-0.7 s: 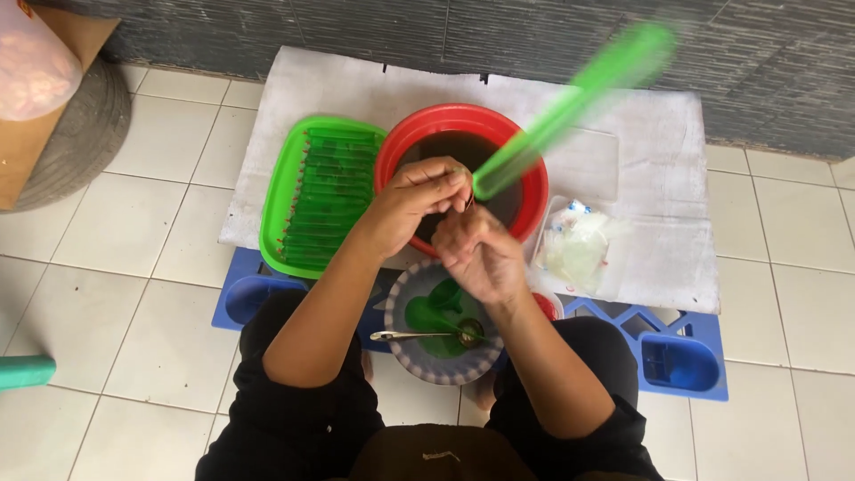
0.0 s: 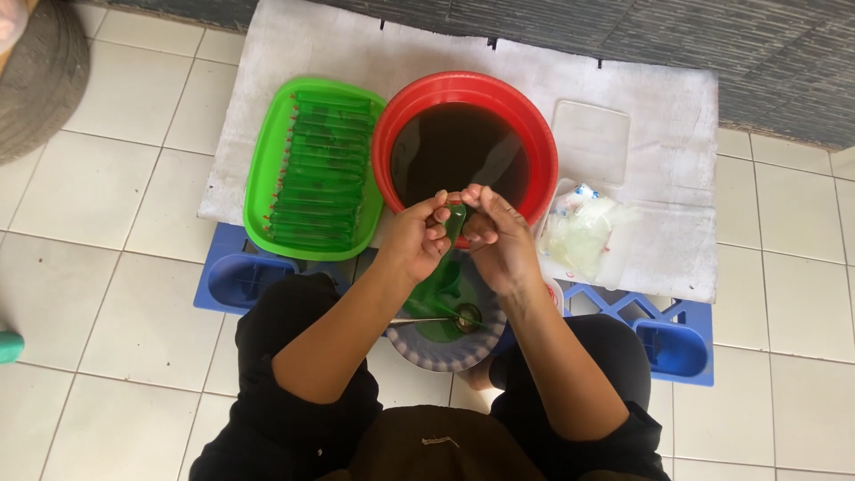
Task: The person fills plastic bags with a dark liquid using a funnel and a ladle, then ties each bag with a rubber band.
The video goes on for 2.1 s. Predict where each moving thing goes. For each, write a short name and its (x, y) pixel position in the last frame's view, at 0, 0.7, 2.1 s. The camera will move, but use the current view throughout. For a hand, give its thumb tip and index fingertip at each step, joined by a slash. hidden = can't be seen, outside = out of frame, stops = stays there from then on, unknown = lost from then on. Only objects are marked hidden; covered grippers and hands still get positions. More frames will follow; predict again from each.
plastic tube bag of green liquid: (452, 232) (433, 253) (436, 218)
left hand: (446, 192)/(457, 196) (426, 201)/(433, 208) (433, 183)/(443, 187)
right hand: (483, 189)/(471, 193) (431, 228)/(430, 227) (464, 206)/(443, 194)

